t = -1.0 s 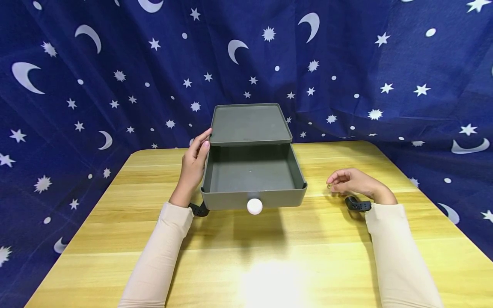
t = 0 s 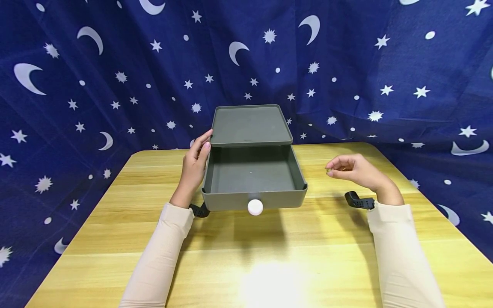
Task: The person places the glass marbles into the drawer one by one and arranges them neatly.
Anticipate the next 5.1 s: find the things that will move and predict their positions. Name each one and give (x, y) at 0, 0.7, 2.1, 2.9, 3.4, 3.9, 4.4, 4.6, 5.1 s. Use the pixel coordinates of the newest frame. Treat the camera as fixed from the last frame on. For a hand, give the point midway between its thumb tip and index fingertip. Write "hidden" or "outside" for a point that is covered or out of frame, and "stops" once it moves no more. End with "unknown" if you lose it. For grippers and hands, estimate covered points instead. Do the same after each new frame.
small glass marble: (329, 170) (325, 167) (311, 160) (298, 158) (288, 159) (281, 159) (268, 190) hidden hidden
right hand: (336, 174) (333, 169) (318, 162) (306, 161) (295, 162) (286, 162) (287, 162) (290, 162) (301, 159)

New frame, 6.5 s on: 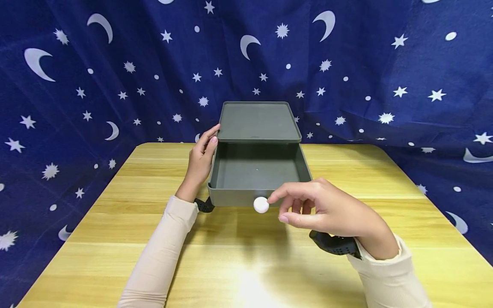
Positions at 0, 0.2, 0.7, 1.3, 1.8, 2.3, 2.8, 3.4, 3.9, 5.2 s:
gray drawer with white knob: (260, 179) (260, 179) (260, 178) (261, 177) (259, 171) (258, 166) (258, 165) (259, 160) (258, 155) (258, 149)
right hand: (282, 215) (273, 219) (266, 216) (266, 214) (264, 205) (261, 196) (260, 191) (261, 182) (262, 172) (262, 158)

